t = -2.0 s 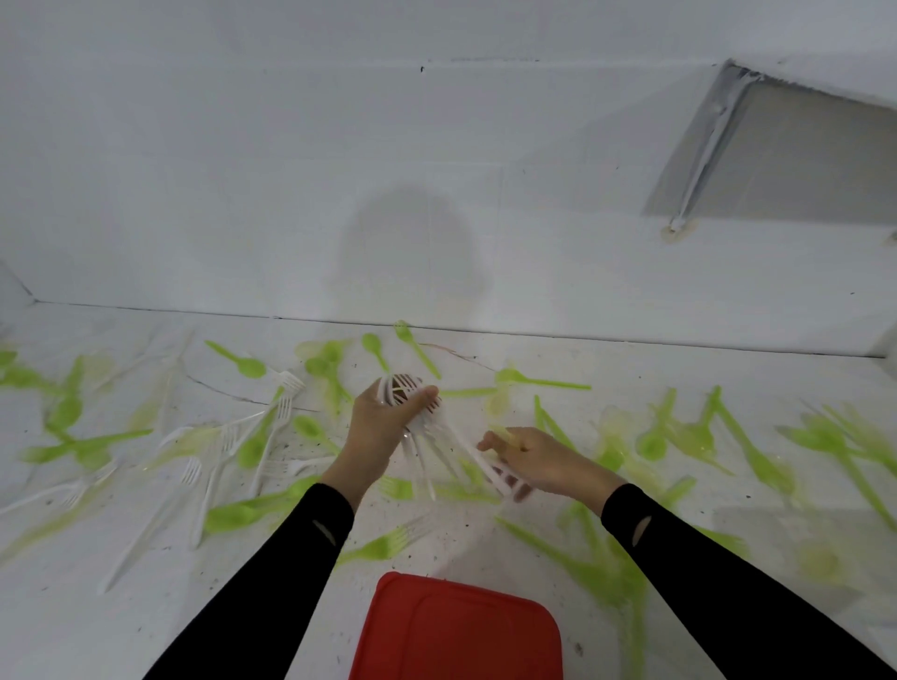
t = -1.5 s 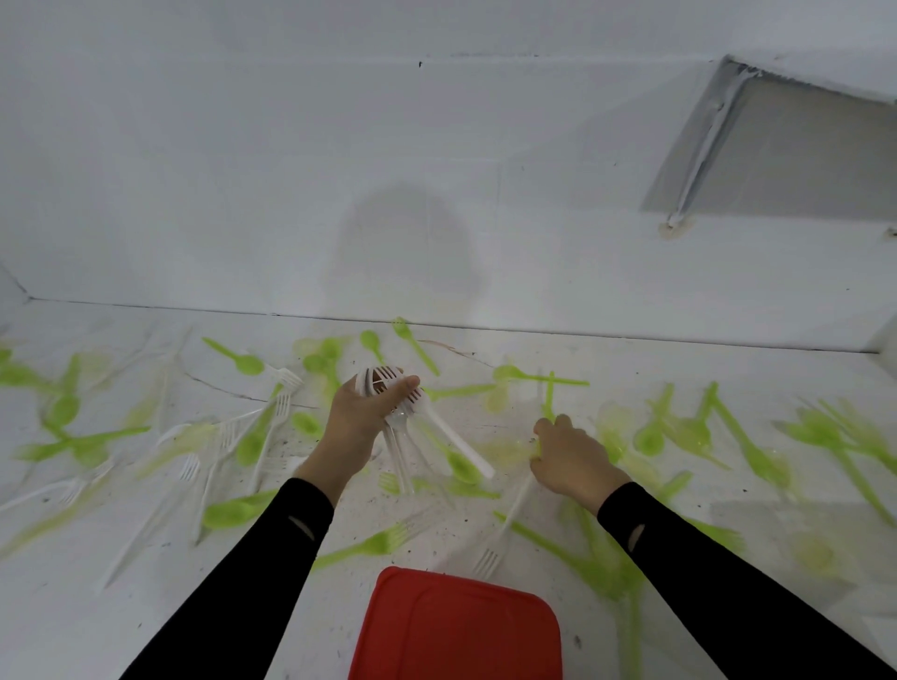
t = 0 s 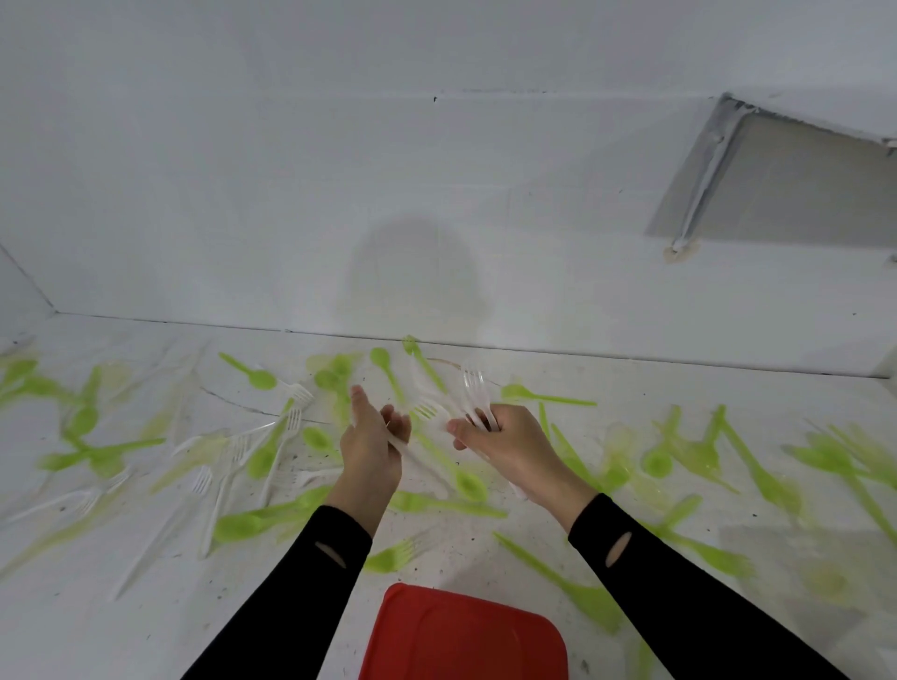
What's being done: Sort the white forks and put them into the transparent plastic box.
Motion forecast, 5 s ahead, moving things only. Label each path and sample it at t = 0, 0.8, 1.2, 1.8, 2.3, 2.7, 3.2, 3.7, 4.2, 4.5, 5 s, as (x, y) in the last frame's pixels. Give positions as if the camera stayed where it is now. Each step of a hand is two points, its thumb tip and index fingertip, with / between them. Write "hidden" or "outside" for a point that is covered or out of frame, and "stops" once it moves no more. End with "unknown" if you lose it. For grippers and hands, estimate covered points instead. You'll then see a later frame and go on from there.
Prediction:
bunch of white plastic forks: (406, 451) (452, 448) (428, 470) (471, 487) (479, 507) (433, 518) (335, 515) (246, 502) (131, 512) (163, 488) (182, 481)
small bunch of white plastic forks: (479, 414) (461, 427) (475, 412) (499, 446) (518, 459) (494, 472) (415, 490) (326, 511) (311, 473) (306, 473) (318, 413)
white plastic fork: (320, 474) (320, 474) (320, 474) (320, 474) (320, 474) (320, 474) (320, 474) (320, 474) (320, 474) (333, 448) hidden
left hand: (362, 384)/(382, 403) (428, 394)/(471, 424) (411, 393)/(423, 420) (459, 405)/(484, 412) (451, 432)/(478, 448) (415, 438)/(432, 446) (307, 438)/(325, 453) (216, 445)/(222, 460) (174, 441)/(163, 460) (196, 471)/(174, 475) (220, 490)/(199, 476)
right hand: (451, 421)/(460, 444) (435, 440)/(436, 443) (459, 429)/(481, 466) (466, 477)/(481, 486) (486, 475)/(489, 486) (472, 482)/(495, 523) (362, 449)/(374, 516) (259, 442)/(271, 471) (288, 471)/(292, 444) (303, 471)/(300, 451) (303, 412)/(303, 390)

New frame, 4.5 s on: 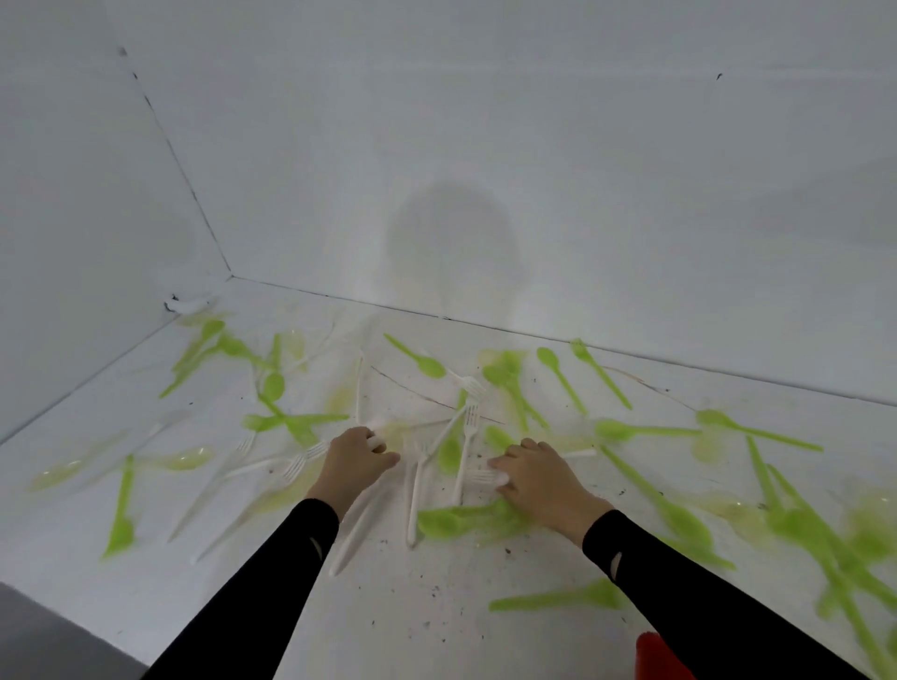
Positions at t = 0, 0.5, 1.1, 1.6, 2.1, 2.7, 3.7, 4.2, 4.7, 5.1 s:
bunch of white plastic forks: (367, 470) (378, 464) (396, 450) (395, 433) (393, 418) (385, 449) (273, 426) (282, 457) (371, 392) (652, 460)
small bunch of white plastic forks: (498, 477) (515, 416) (492, 413) (506, 407) (518, 400) (520, 374) (427, 404) (456, 402) (514, 379) (833, 470)
left hand: (394, 457)/(377, 458) (412, 479)/(392, 461) (430, 436)/(402, 440) (414, 423)/(397, 427) (415, 413)/(401, 422) (415, 426)/(398, 422) (291, 431)/(277, 427) (295, 477)/(288, 447) (385, 356)/(371, 366) (647, 389)/(656, 402)
right hand: (498, 474)/(487, 451) (503, 414)/(496, 388) (468, 406)/(482, 414) (491, 375)/(494, 378) (474, 379)/(489, 376) (478, 346)/(484, 335) (418, 414)/(421, 407) (458, 403)/(450, 392) (490, 380)/(497, 389) (780, 457)/(799, 481)

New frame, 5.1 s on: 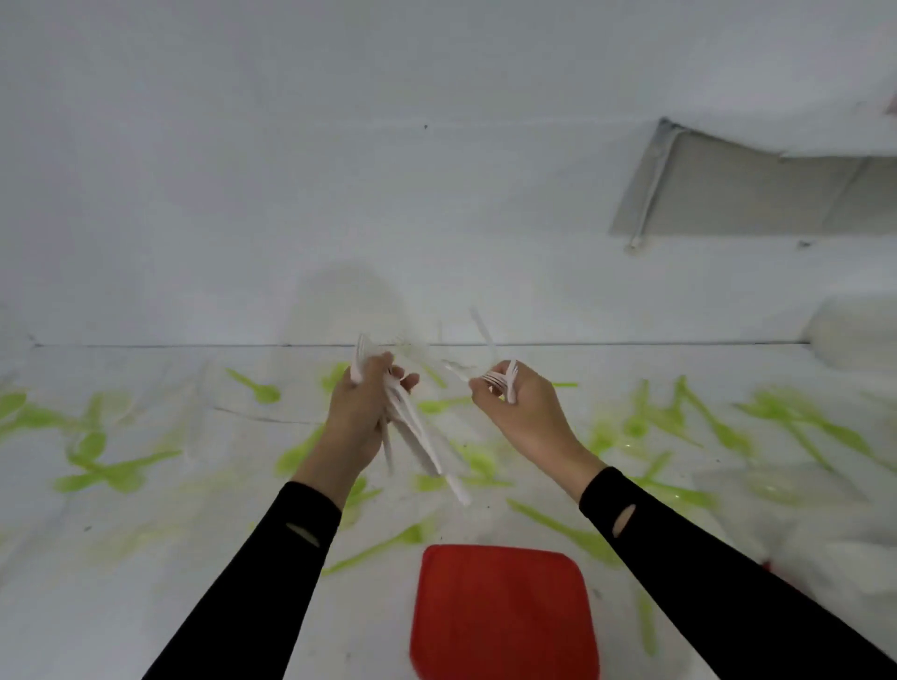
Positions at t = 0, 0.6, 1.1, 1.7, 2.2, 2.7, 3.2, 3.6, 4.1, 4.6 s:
bunch of white plastic forks: (399, 409) (655, 449) (759, 380) (883, 382) (886, 390) (896, 407) (886, 418) (881, 407) (861, 414) (859, 409)
small bunch of white plastic forks: (502, 383) (789, 447) outside outside outside outside outside outside outside (882, 387)
left hand: (389, 357)/(393, 365) (635, 386)/(649, 394) (813, 352)/(796, 354) outside outside/(896, 365) outside outside (895, 362)/(892, 380) (880, 368)/(863, 381) (862, 349)/(851, 379)
right hand: (472, 383)/(486, 396) (737, 437)/(726, 423) (845, 385)/(870, 393) outside outside/(896, 355) outside outside/(890, 374) (895, 375)/(875, 344) outside/(869, 354) (881, 388)/(857, 365)

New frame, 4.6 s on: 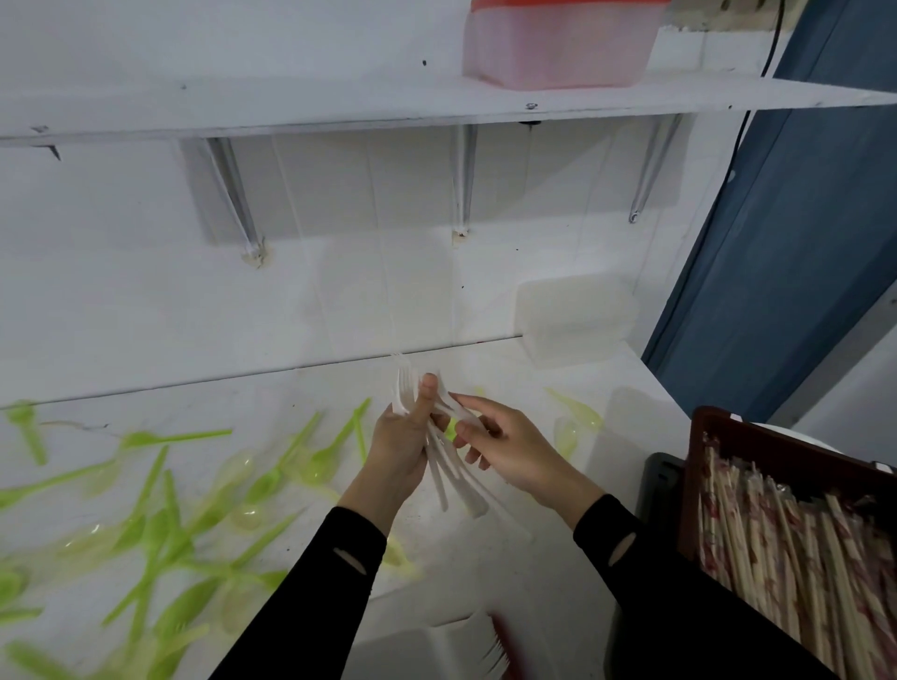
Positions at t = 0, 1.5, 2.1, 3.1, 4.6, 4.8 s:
bunch of white plastic forks: (437, 449) (431, 463) (411, 448) (403, 449) (443, 460) (447, 460)
small bunch of white plastic forks: (465, 416) (476, 422) (453, 446) (459, 494) (482, 414) (480, 428)
left hand: (433, 375)/(447, 406) (402, 372)/(414, 399) (376, 411)/(374, 417) (367, 418)/(361, 414) (448, 391)/(455, 402) (440, 386)/(457, 404)
right hand: (459, 420)/(447, 391) (468, 420)/(454, 392) (441, 472)/(426, 427) (422, 516)/(445, 498) (474, 415)/(466, 434) (437, 430)/(458, 444)

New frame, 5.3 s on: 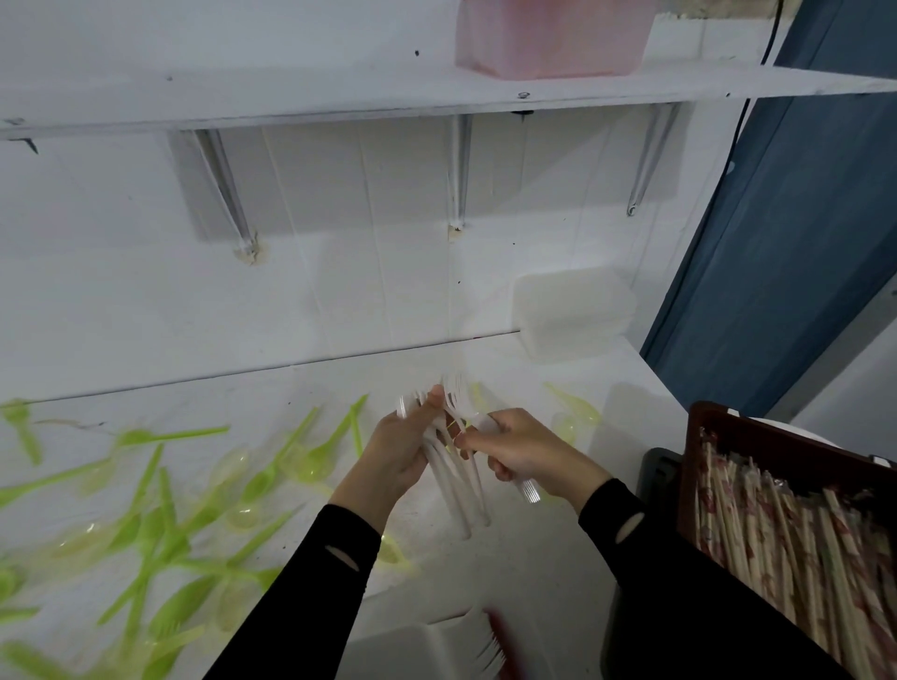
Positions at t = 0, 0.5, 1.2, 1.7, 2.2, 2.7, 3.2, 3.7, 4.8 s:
bunch of white plastic forks: (442, 460) (445, 462) (447, 461) (425, 453) (418, 462) (440, 460) (450, 465) (431, 450) (417, 401)
small bunch of white plastic forks: (491, 435) (473, 431) (466, 433) (488, 404) (467, 419) (471, 444) hidden hidden hidden
left hand: (441, 389)/(457, 409) (448, 401)/(457, 405) (436, 386)/(454, 391) (409, 376)/(425, 383) (402, 364)/(423, 404) (444, 373)/(459, 398) (481, 399)/(478, 396) (418, 373)/(425, 382) (353, 350)/(384, 360)
right hand: (459, 440)/(469, 449) (465, 417)/(461, 438) (447, 422)/(451, 448) (475, 400)/(476, 421) (449, 414)/(445, 429) (446, 429)/(436, 455) (437, 462)/(426, 483) (432, 439)/(424, 411) (440, 426)/(447, 392)

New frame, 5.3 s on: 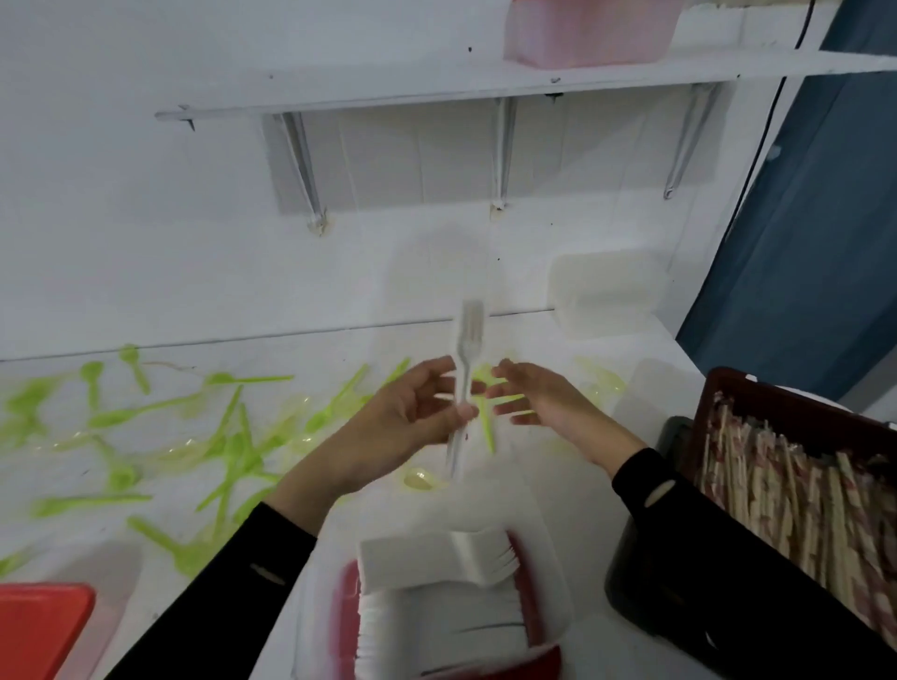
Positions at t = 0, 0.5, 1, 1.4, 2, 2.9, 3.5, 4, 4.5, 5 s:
bunch of white plastic forks: (464, 381) (462, 565) (466, 573) (443, 580) hidden hidden hidden hidden hidden hidden
left hand: (472, 409)/(467, 369) (452, 624)/(479, 563) (455, 607)/(458, 560) (456, 544)/(446, 536) outside outside outside outside outside outside
right hand: (497, 359)/(490, 377) (495, 397)/(496, 410) (494, 402)/(495, 415) (441, 408)/(440, 418) (27, 495)/(31, 504) outside outside outside outside outside

